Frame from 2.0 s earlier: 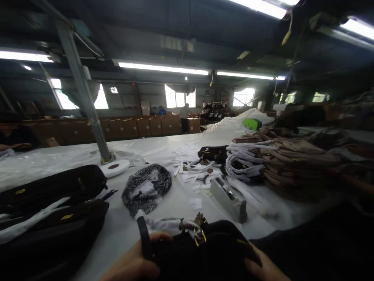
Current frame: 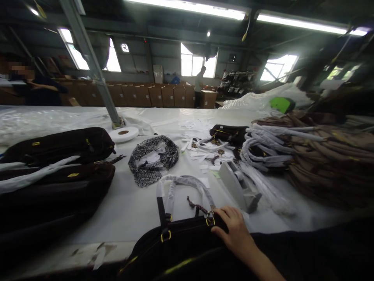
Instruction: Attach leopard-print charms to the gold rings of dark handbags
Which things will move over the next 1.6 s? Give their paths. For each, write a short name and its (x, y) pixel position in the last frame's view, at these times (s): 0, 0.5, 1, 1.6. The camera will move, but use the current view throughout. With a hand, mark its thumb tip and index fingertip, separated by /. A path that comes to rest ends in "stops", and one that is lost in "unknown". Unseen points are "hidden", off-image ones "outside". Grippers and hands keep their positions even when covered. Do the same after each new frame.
black handbag with wrapped handles: (184, 251) (185, 242) (198, 238) (198, 238)
leopard-print charm: (200, 208) (196, 206) (204, 216) (212, 235)
right hand: (213, 227)/(213, 212) (205, 219)/(206, 210) (222, 224)/(215, 225) (228, 215)/(222, 207)

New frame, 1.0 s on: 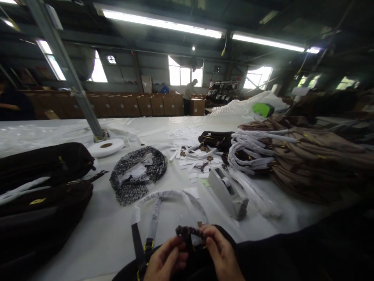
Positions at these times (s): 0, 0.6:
leopard-print charm: (190, 232) (198, 253)
left hand: (182, 244)/(182, 238) (197, 235)/(195, 241)
right hand: (208, 239)/(201, 241) (215, 227)/(209, 219)

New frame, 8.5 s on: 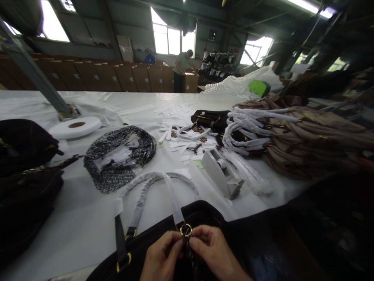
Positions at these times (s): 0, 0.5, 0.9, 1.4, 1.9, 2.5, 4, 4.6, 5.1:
leopard-print charm: (193, 256) (192, 255) (198, 248) (199, 253) (192, 254) (192, 257) (193, 266) (190, 255) (192, 254)
left hand: (186, 240)/(187, 242) (188, 239)/(189, 238) (187, 240)/(192, 239) (187, 240)/(193, 239) (187, 240)/(193, 241) (185, 242)/(190, 246) (188, 241)/(189, 252) (185, 241)/(189, 245) (183, 238)/(185, 230)
right hand: (189, 239)/(186, 239) (188, 238)/(184, 238) (195, 231)/(192, 228) (194, 232)/(192, 231) (189, 236)/(187, 240) (193, 242)/(191, 244) (191, 244)/(191, 239) (190, 236)/(189, 237) (195, 233)/(195, 239)

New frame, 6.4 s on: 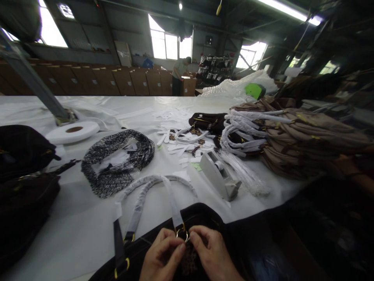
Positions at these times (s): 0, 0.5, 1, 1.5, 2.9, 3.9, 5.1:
leopard-print charm: (188, 261) (185, 261) (186, 262) (185, 264) (186, 255) (186, 253) (180, 259)
left hand: (185, 244)/(185, 250) (181, 243)/(184, 243) (182, 246)/(184, 242) (183, 247)/(186, 252) (182, 238)/(184, 245) (184, 232)/(180, 243) (184, 236)/(184, 251)
right hand: (192, 231)/(188, 239) (188, 234)/(184, 236) (191, 243)/(184, 248) (192, 242)/(186, 247) (187, 232)/(184, 235) (196, 228)/(194, 229) (194, 236)/(187, 244)

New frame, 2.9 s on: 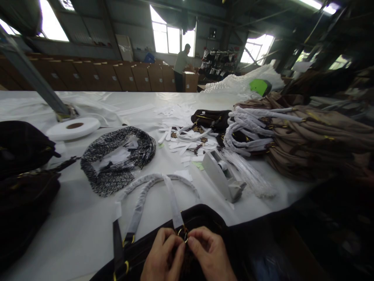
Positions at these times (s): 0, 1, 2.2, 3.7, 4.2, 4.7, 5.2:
leopard-print charm: (188, 261) (188, 259) (181, 266) (186, 264) (190, 259) stops
left hand: (184, 243)/(186, 250) (186, 236)/(182, 246) (186, 242)/(185, 256) (178, 236)/(176, 233) (182, 232)/(177, 232) stops
right hand: (189, 237)/(186, 238) (199, 233)/(196, 233) (196, 241)/(189, 249) (194, 228)/(194, 233) (202, 227)/(195, 233) (194, 224)/(188, 232) (191, 223)/(184, 231)

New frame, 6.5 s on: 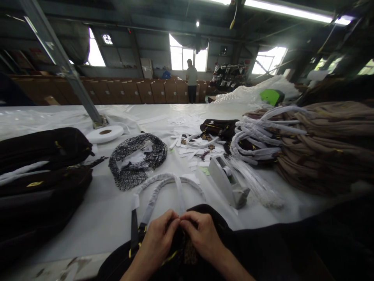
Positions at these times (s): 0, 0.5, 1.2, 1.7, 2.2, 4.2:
left hand: (179, 219)/(178, 230) (161, 240)/(160, 250) (179, 217)/(178, 219) (178, 221)/(180, 229) (177, 226)/(176, 231) (164, 193)/(166, 188)
right hand: (185, 221)/(179, 225) (185, 220)/(184, 225) (184, 221)/(183, 226) (185, 221)/(183, 227) (182, 227)/(182, 236) (188, 201)/(188, 206)

